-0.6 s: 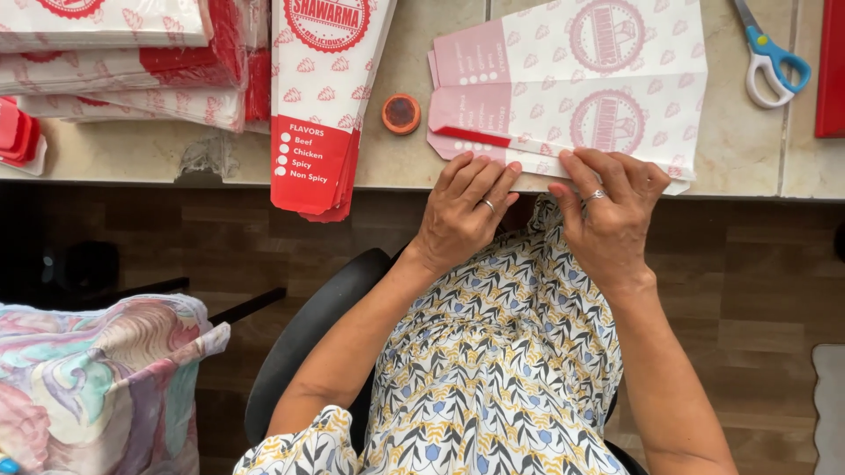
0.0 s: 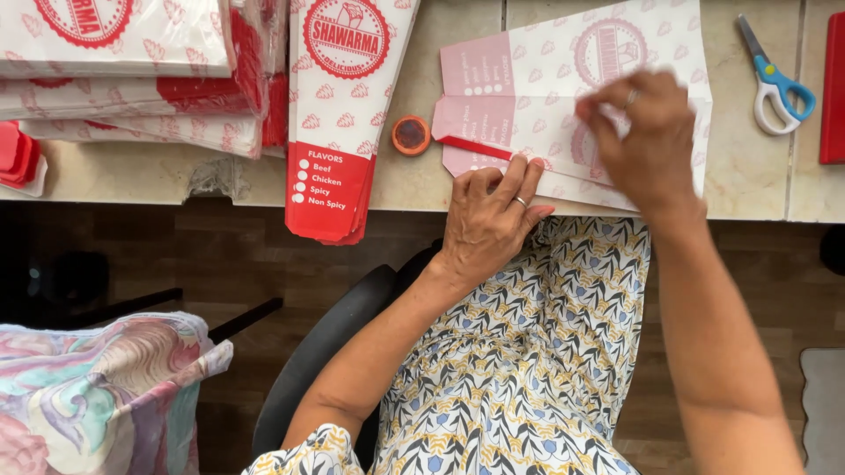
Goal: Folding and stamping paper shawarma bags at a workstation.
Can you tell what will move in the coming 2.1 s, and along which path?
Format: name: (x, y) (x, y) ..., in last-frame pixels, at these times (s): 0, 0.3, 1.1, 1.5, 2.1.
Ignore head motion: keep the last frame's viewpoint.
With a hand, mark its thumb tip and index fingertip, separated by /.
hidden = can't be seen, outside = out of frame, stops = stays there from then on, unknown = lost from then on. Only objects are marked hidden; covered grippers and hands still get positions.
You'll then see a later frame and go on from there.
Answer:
red and white paper shawarma bag: (574, 108) (572, 109) (573, 122) (572, 133) (576, 135)
left hand: (554, 206)/(539, 161) (552, 205)/(537, 159) (552, 203)/(538, 161) (551, 200)/(536, 161) (492, 146)/(493, 147)
right hand: (577, 105)/(586, 101) (567, 15)/(561, 10) (565, 142)/(576, 141) (551, 163)/(556, 166) (556, 161)/(560, 165)

